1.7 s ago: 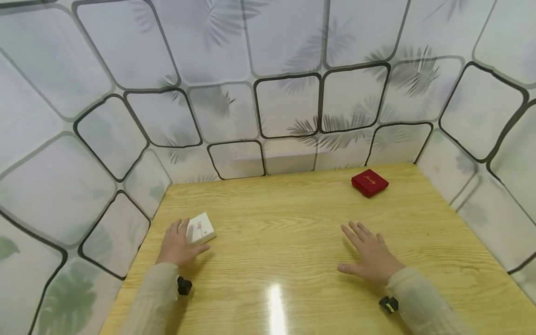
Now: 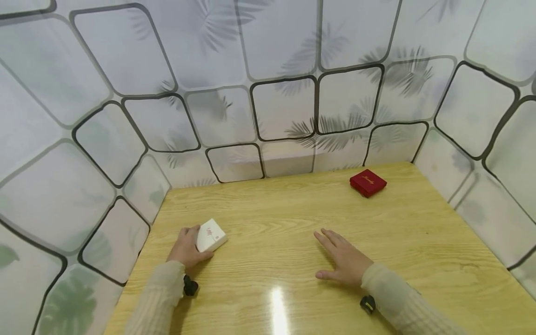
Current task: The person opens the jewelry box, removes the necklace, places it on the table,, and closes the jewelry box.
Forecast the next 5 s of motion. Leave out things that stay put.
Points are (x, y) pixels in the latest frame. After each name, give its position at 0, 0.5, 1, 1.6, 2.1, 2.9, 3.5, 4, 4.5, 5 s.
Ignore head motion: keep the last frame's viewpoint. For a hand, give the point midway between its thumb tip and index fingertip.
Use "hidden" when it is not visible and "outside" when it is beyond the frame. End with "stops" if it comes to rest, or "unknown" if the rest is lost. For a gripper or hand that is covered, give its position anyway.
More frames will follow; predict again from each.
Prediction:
white box lid with pink print: (210, 234) (225, 234) (241, 233) (256, 237) (282, 245) (299, 248) stops
white jewelry box base: (212, 239) (226, 239) (243, 238) (257, 242) (284, 249) (300, 252) stops
left hand: (207, 238) (222, 238) (237, 237) (252, 240) (277, 247) (294, 249) (296, 254) stops
right hand: (315, 252) (314, 251) (310, 248) (306, 247) (304, 250) (310, 248) stops

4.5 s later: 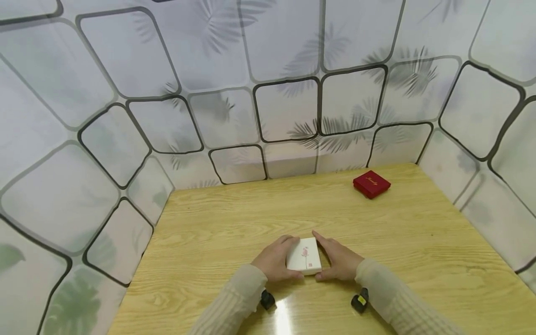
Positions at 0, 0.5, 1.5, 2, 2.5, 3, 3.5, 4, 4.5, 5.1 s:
white box lid with pink print: (304, 254) (303, 253) (303, 252) (299, 250) (292, 247) (282, 243) (272, 241) (256, 241) (240, 239) (220, 240)
white jewelry box base: (305, 259) (304, 258) (305, 256) (310, 257) (311, 256) (313, 254) (313, 254) (315, 253) stops
left hand: (301, 255) (300, 254) (301, 251) (296, 249) (289, 247) (279, 245) (268, 243) (253, 243) (236, 242) (216, 243)
right hand: (313, 253) (312, 252) (315, 251) (316, 252) (317, 252) (321, 250) (321, 249) stops

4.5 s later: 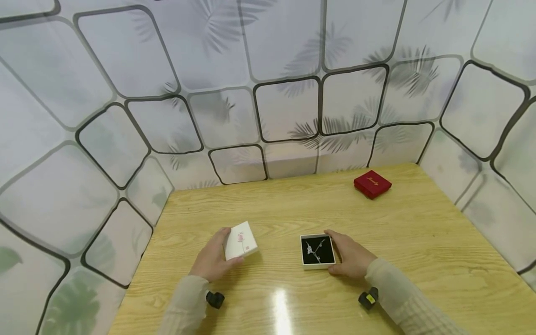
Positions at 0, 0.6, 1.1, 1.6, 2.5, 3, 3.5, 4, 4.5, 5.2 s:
white box lid with pink print: (240, 240) (220, 241) (211, 246) (209, 251) (209, 253) (203, 256) stops
left hand: (237, 243) (216, 244) (207, 247) (203, 252) (209, 253) (224, 247) (234, 247) (239, 248) (245, 249) (252, 249)

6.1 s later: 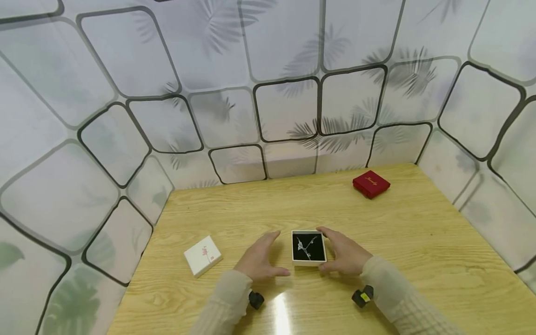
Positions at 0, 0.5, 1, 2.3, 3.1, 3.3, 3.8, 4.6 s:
white jewelry box base: (309, 249) (306, 252) (304, 254) (306, 258) stops
black foam insert: (308, 247) (305, 250) (303, 253) (305, 257) stops
left hand: (284, 250) (293, 250) (295, 252) (298, 256) (301, 257) stops
right hand: (317, 247) (314, 250) (312, 252) (309, 249) (304, 256) stops

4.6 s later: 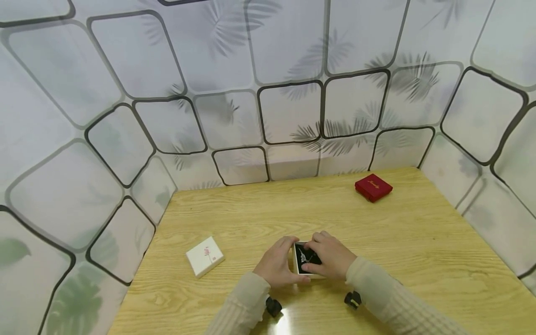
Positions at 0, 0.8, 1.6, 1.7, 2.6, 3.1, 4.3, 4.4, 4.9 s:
right hand: (303, 258) (302, 257) (303, 256) (302, 255) (304, 246) stops

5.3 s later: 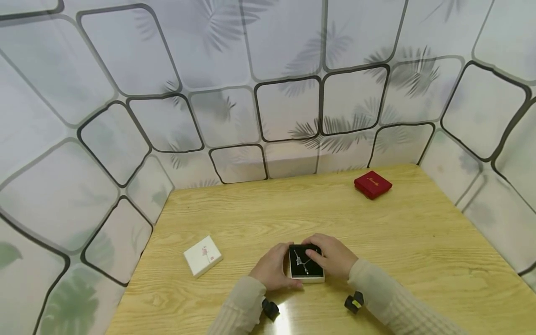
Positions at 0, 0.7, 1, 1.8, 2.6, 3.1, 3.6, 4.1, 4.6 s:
left hand: (299, 262) (299, 251) (297, 248) (292, 248) (294, 247) (294, 248) (296, 251) stops
right hand: (303, 248) (305, 241) (304, 239) (303, 237) (297, 245) (298, 243) (299, 240) (300, 239) (302, 234)

